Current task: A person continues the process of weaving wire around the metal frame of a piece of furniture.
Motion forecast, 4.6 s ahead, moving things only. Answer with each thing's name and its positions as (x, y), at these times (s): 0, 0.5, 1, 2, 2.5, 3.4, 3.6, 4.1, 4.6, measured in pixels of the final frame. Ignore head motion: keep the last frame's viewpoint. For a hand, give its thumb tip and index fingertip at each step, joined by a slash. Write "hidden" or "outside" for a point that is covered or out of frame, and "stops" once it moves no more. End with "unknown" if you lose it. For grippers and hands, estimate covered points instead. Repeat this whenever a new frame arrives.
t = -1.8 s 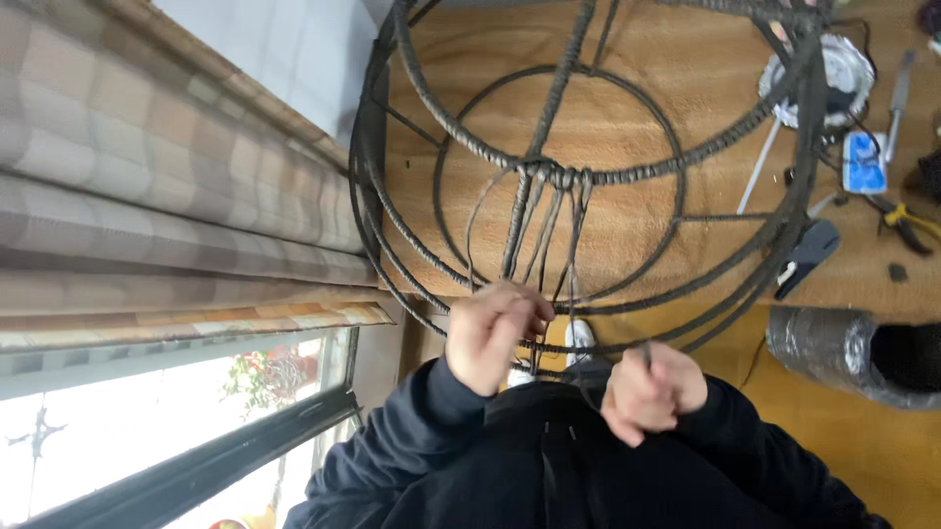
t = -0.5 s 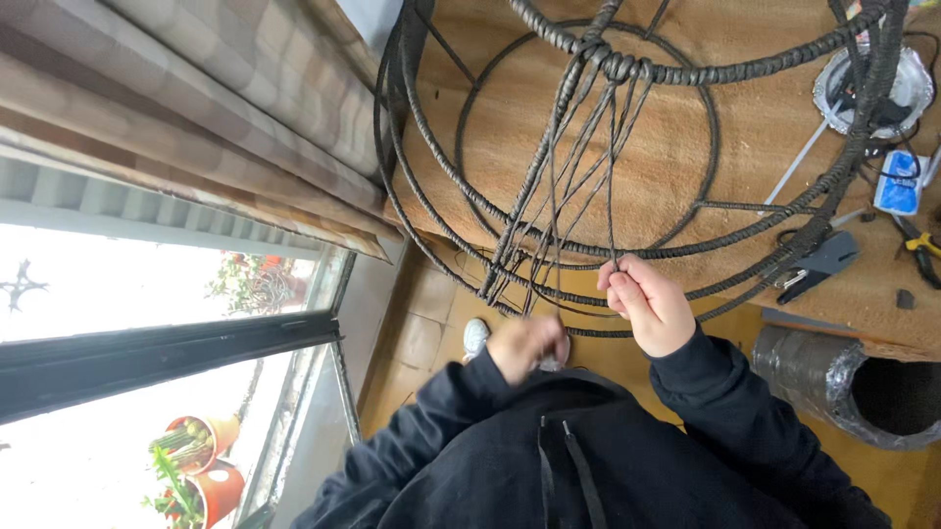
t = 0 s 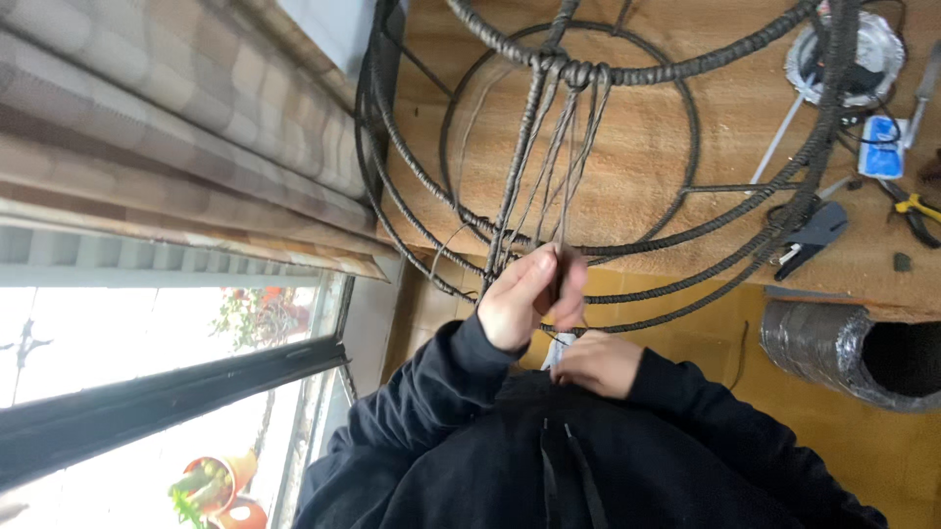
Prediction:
dark grey weaving cord: (562, 242) (613, 242) (579, 287) (563, 227) (593, 263) (604, 239) (577, 235) (559, 233) (604, 240)
left hand: (555, 277)/(589, 283) (554, 271)/(549, 275) (555, 335)/(568, 323) (570, 295)/(598, 278) (578, 328)/(581, 332) (590, 279)/(614, 253) (568, 248)/(591, 246) (562, 308)/(588, 279) (586, 332)/(594, 335)
right hand: (559, 376)/(556, 375) (626, 276)/(613, 288) (621, 270)/(601, 286) (614, 378)/(626, 380) (630, 353)/(616, 350) (615, 281)/(621, 286) (628, 380)/(640, 380) (626, 362)/(623, 359) (640, 351)/(627, 346)

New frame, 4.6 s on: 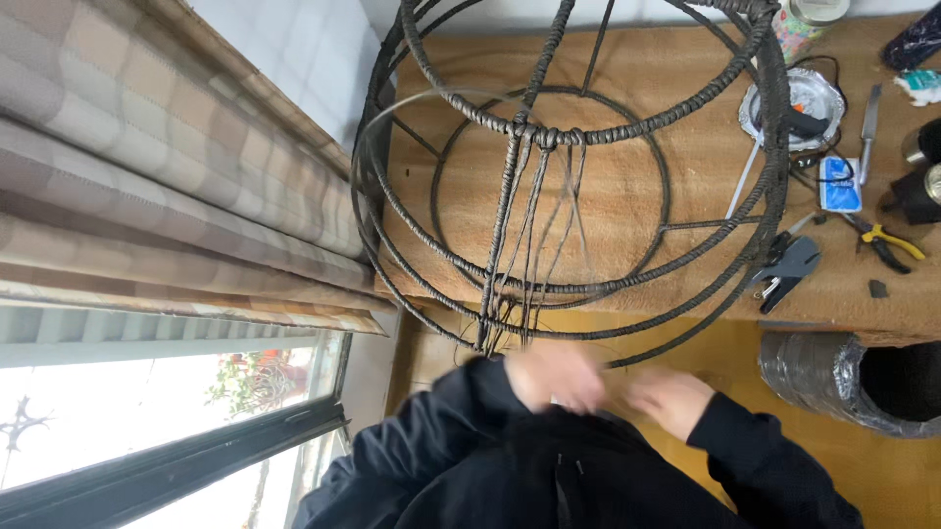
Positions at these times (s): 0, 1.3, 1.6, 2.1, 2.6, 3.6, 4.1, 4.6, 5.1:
dark grey weaving cord: (588, 287) (625, 296) (605, 194) (590, 146) (618, 224) (609, 310) (582, 356) (581, 304) (539, 292)
left hand: (578, 377)/(586, 380) (582, 327)/(617, 290) (588, 140)/(568, 125) (626, 121)/(596, 123) (585, 301)/(589, 324) (537, 366)/(578, 351) (603, 414)/(582, 417) (603, 381)/(608, 398) (558, 393)/(575, 360)
right hand: (633, 393)/(620, 389) (673, 313)/(636, 313) (612, 231)/(586, 240) (600, 199)/(582, 220) (629, 279)/(617, 244) (630, 277)/(602, 269) (599, 381)/(570, 347) (613, 376)/(590, 350) (631, 399)/(623, 397)

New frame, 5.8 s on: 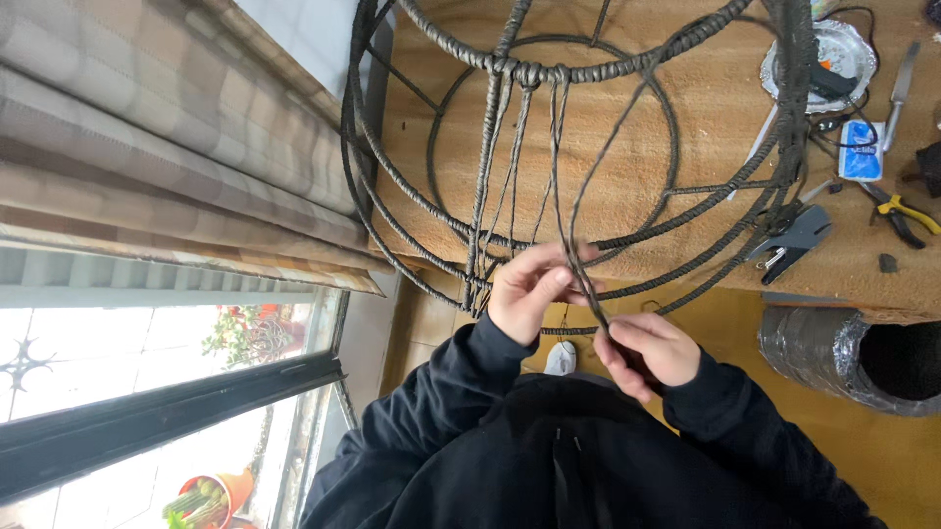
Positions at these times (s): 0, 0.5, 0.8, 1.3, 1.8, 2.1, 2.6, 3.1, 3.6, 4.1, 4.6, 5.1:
dark grey weaving cord: (576, 264) (541, 264) (604, 272) (627, 295) (578, 309) (627, 289) (614, 337) (607, 299) (563, 308) (549, 278) (581, 325) (576, 332)
left hand: (577, 279)/(589, 250) (513, 303)/(524, 299) (583, 373)/(569, 366) (608, 367)/(586, 358) (587, 335)/(561, 377) (607, 388)/(583, 391) (593, 398)/(582, 407) (600, 393)/(588, 356) (579, 339)/(567, 331) (571, 314)/(592, 307) (597, 335)/(614, 311) (599, 356)/(622, 314)
right hand: (608, 326)/(601, 366) (605, 373)/(586, 380) (619, 329)/(584, 306) (617, 325)/(591, 309) (592, 369)/(578, 365) (609, 303)/(602, 295) (617, 345)/(575, 347) (585, 339)/(576, 327) (589, 332)/(585, 306) (610, 383)/(619, 390) (606, 375)/(624, 391) (601, 350)/(607, 356)

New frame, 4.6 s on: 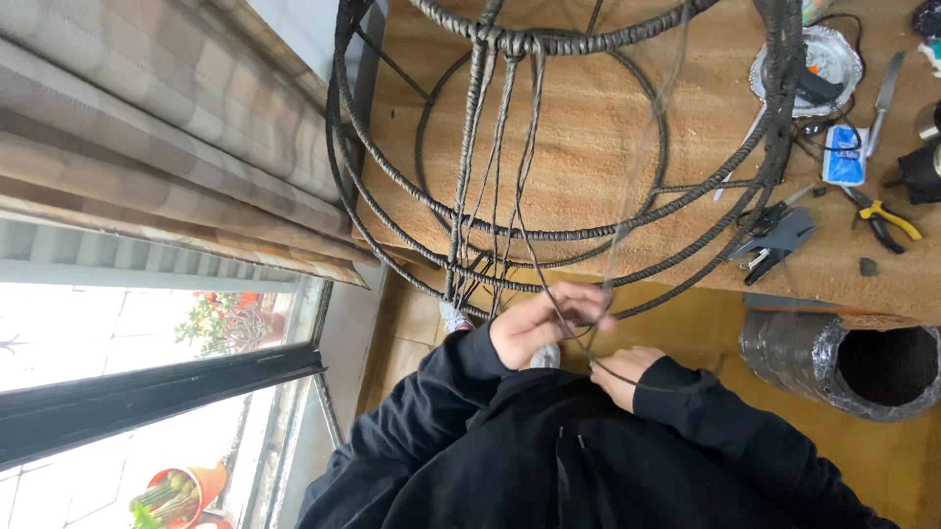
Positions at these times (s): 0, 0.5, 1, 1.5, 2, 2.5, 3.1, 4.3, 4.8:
dark grey weaving cord: (566, 316) (561, 323) (555, 300) (552, 321) (584, 317) (554, 290) (564, 309) (519, 200) (573, 241)
left hand: (582, 323)/(600, 300) (584, 347)/(608, 305) (534, 305)/(554, 288) (544, 288)/(565, 265) (563, 344)/(563, 356) (545, 309)/(579, 302) (557, 351)/(581, 334) (498, 235)/(501, 225) (504, 296)/(503, 280)
right hand: (590, 368)/(608, 385) (586, 342)/(591, 348) (569, 349)/(570, 279) (567, 375)/(553, 354) (604, 309)/(618, 295) (565, 383)/(583, 393) (582, 340)/(580, 365) (560, 83)/(570, 17) (559, 75)/(567, 55)

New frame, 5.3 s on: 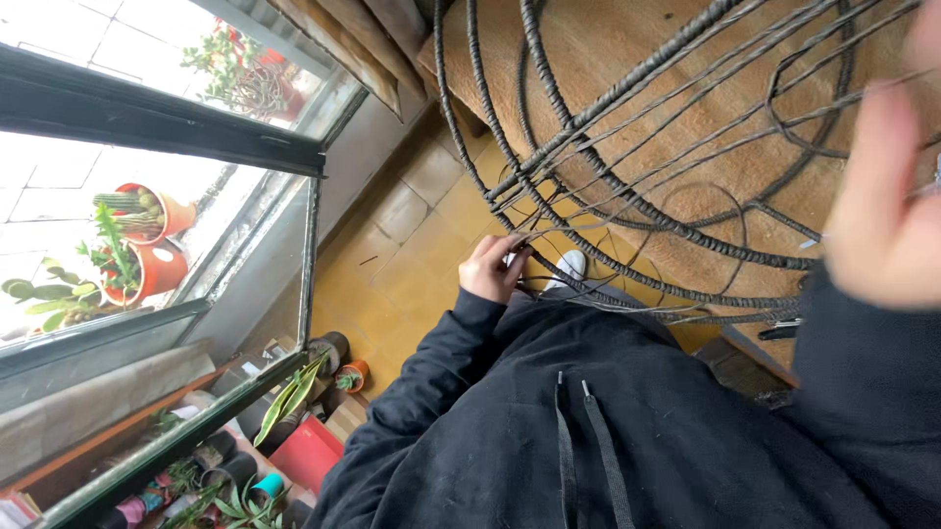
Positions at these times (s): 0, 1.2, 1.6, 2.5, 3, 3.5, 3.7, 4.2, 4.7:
dark grey weaving cord: (632, 198) (614, 208) (667, 170) (687, 155) (786, 107) (762, 119) (760, 123) (758, 124) (763, 94)
left hand: (526, 250)/(523, 236) (534, 253)/(523, 251) (659, 207)/(673, 208) (564, 206)/(554, 232) (772, 145)/(774, 200) (698, 152)/(669, 206) (696, 165)/(677, 215) (707, 196)/(685, 217) (677, 130)/(676, 178)
right hand: (858, 137)/(858, 112) (584, 214)/(585, 219) (604, 230)/(623, 247) (838, 86)/outside (884, 58)/outside (915, 45)/outside (869, 68)/outside (878, 40)/outside (860, 40)/outside

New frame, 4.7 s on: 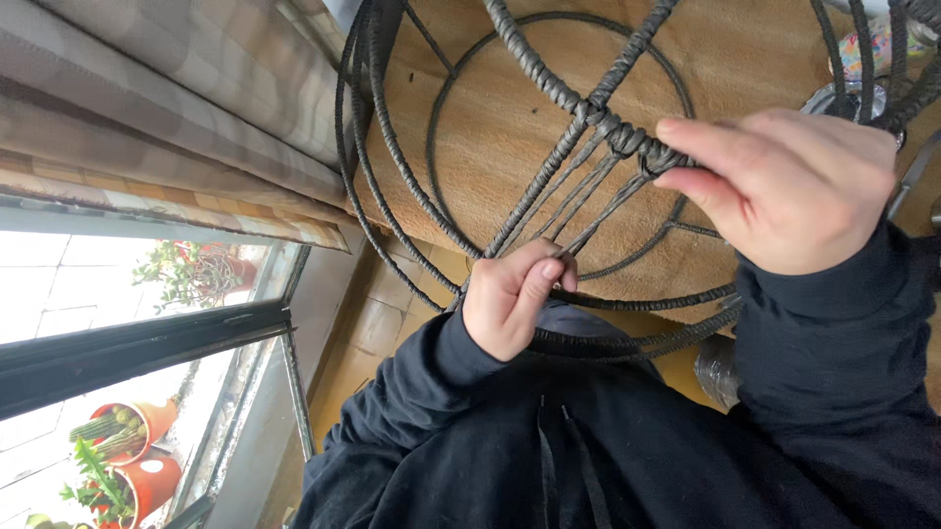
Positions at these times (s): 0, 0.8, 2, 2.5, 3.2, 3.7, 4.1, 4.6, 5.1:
dark grey weaving cord: (603, 217) (623, 221) (603, 218) (616, 221) (610, 225) (618, 225) (627, 224) (618, 214) (619, 218)
left hand: (553, 264)/(573, 287) (616, 272)/(600, 278) (594, 270)/(587, 213) (594, 260)/(591, 284) (584, 269)/(581, 290) (584, 272)/(587, 295) (604, 266)/(595, 272) (605, 249)/(592, 249) (604, 246)/(582, 244)
right hand: (647, 170)/(671, 125) (655, 173)/(675, 125) (611, 172)/(664, 131) (624, 174)/(647, 103) (624, 168)/(657, 126) (656, 160)/(657, 106) (661, 160)/(655, 122) (611, 170)/(659, 128) (626, 168)/(667, 130)

